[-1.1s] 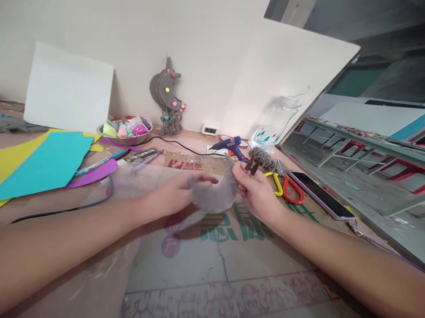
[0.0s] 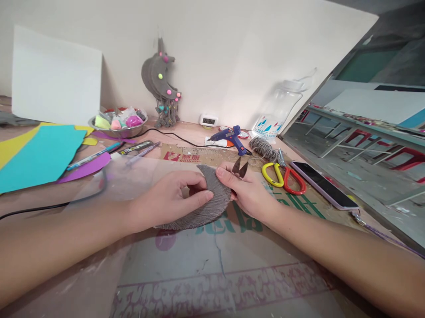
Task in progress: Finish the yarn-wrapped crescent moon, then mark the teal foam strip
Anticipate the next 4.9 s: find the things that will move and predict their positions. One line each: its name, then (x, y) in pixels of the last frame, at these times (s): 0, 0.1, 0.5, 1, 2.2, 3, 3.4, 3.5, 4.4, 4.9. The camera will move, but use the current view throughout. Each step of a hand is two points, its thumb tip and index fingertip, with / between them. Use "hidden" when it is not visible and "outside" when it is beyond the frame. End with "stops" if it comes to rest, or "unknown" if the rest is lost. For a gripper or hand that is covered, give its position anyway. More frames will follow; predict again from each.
gray yarn-wrapped crescent moon: (214, 204) (214, 204) (208, 211) (207, 212) (208, 208) (205, 210) stops
small dark thread snips: (240, 170) (239, 171) (235, 180) (232, 181) (226, 177) (223, 187) (224, 187) (224, 187) (222, 187) (228, 185)
right hand: (216, 169)/(223, 184) (216, 169)/(223, 185) (212, 174)/(216, 187) (208, 178)/(214, 189) (217, 185)/(217, 172) (224, 191)/(223, 182) (223, 190)/(223, 183) (223, 190)/(222, 183) (223, 191)/(222, 185) (227, 188)/(225, 182)

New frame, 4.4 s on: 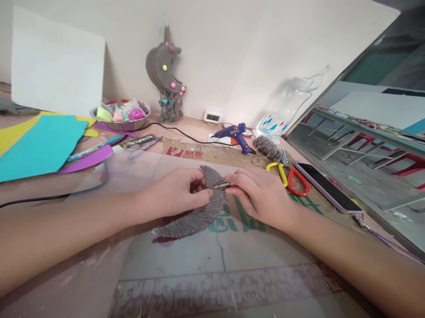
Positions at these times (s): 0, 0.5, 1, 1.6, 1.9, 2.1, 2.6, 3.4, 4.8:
gray yarn-wrapped crescent moon: (209, 208) (209, 209) (209, 208) (209, 208) (209, 208) (209, 209) (210, 208) (215, 186) (217, 183)
small dark thread snips: (226, 185) (233, 183) (228, 186) (230, 185) (227, 185) (226, 186) (230, 184) (242, 178) (241, 184)
left hand: (211, 192)/(202, 199) (212, 192)/(206, 199) (210, 192)/(202, 199) (211, 192)/(202, 198) (211, 192)/(201, 198) (211, 193)/(201, 199) (212, 192)/(203, 198) (216, 174)/(197, 188) (215, 187)/(202, 194)
right hand: (228, 189)/(226, 183) (232, 187)/(230, 180) (227, 190)/(228, 183) (228, 189)/(228, 182) (228, 190)/(228, 183) (227, 191)/(228, 184) (228, 189)/(228, 182) (225, 176)/(235, 192) (225, 183)/(231, 193)

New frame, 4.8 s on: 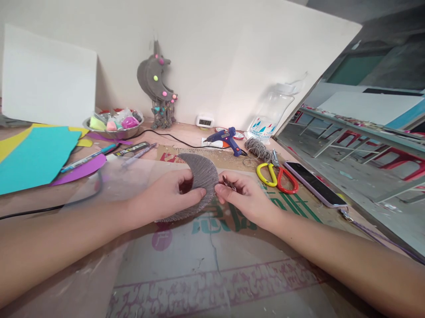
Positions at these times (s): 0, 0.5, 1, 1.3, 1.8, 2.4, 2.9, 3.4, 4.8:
gray yarn-wrapped crescent moon: (207, 185) (202, 193) (201, 192) (200, 195) stops
small dark thread snips: (229, 185) (230, 178) (219, 182) (218, 183) (218, 184) (219, 184) (217, 184) (223, 181) (218, 184)
left hand: (206, 189)/(194, 197) (203, 183)/(198, 193) (201, 183)/(187, 195) (199, 184)/(185, 195) (199, 183)/(182, 192) (201, 184)/(185, 195) stops
right hand: (214, 185)/(221, 194) (222, 184)/(217, 174) (222, 185)/(216, 178) (222, 186)/(215, 179) stops

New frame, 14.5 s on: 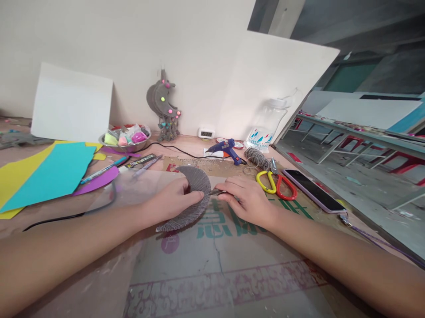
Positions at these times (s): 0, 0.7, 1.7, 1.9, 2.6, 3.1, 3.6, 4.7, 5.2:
gray yarn-wrapped crescent moon: (201, 201) (202, 201) (202, 201) (202, 200) (202, 200) (196, 189) (201, 179) (206, 180) (210, 182)
small dark thread snips: (218, 192) (220, 192) (219, 193) (219, 194) (217, 194) (233, 188) (221, 190) (228, 193) (229, 188)
left hand: (202, 192)/(197, 202) (203, 192)/(199, 201) (204, 192)/(199, 201) (203, 192)/(198, 201) (204, 192)/(201, 201) (202, 175)/(190, 190) (209, 192)/(206, 199) (210, 190)/(207, 198) (209, 189)/(205, 201)
right hand: (221, 195)/(215, 190) (221, 195)/(216, 190) (220, 197)/(215, 191) (219, 197)/(215, 191) (218, 196)/(214, 191) (216, 194)/(217, 189) (210, 193)/(212, 204) (210, 191)/(218, 200) (214, 186)/(225, 197)

